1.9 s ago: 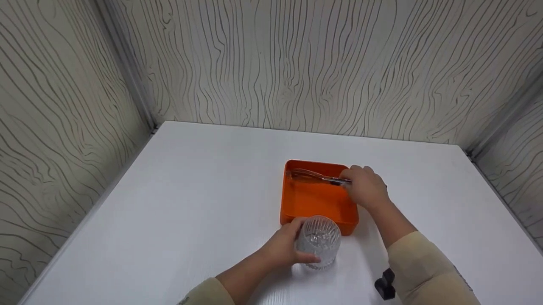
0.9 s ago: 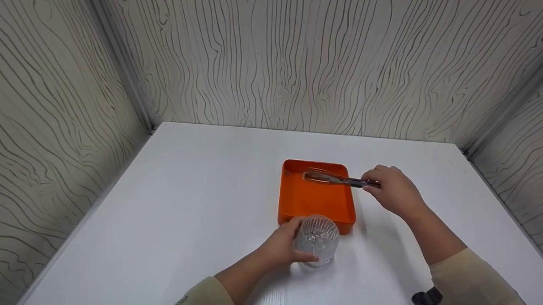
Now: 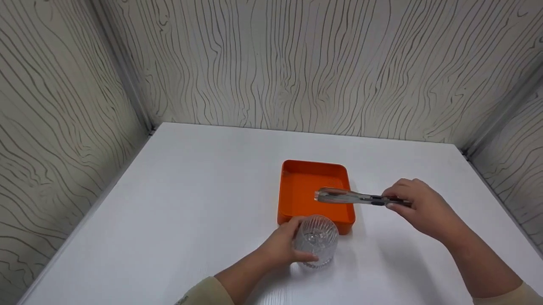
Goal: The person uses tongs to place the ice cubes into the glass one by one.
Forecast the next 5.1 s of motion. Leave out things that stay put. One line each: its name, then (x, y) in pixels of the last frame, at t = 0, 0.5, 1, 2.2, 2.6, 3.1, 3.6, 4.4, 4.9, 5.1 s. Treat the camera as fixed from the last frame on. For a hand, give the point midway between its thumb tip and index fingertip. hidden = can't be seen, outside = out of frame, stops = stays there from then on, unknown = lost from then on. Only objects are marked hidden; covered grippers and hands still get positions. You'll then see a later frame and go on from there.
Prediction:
metal tongs: (366, 199) (367, 215) (365, 217) (359, 203) (354, 193) (342, 182) (331, 178) (324, 178) stops
clear ice cube: (318, 197) (319, 214) hidden hidden hidden hidden hidden hidden hidden hidden
right hand: (391, 211) (391, 225) (387, 227) (380, 214) (374, 206) (359, 196) (345, 190) (337, 187) stops

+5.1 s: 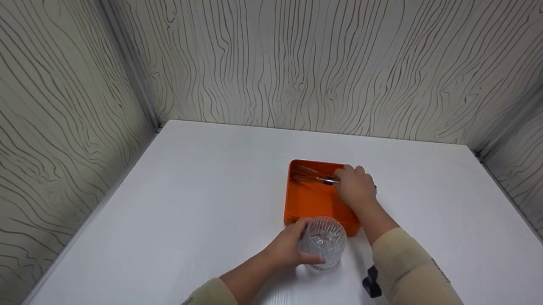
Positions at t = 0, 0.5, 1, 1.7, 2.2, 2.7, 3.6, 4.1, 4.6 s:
metal tongs: (330, 180) (329, 179) (331, 180) (329, 180) (332, 181) (342, 181) (348, 186) (366, 204) (375, 220)
clear ice cube: (294, 174) (294, 174) (294, 174) (294, 174) (295, 173) (301, 173) (302, 177) (317, 195) (322, 212)
right hand: (342, 189) (340, 189) (343, 189) (339, 190) (345, 190) (356, 192) (369, 200) (392, 219) (403, 235)

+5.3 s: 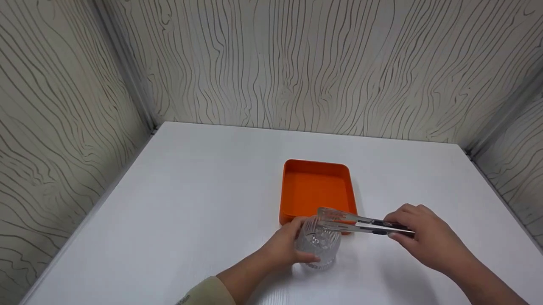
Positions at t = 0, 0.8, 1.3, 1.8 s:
metal tongs: (370, 225) (374, 199) (386, 182) (383, 192)
right hand: (393, 239) (398, 216) (407, 205) (404, 213)

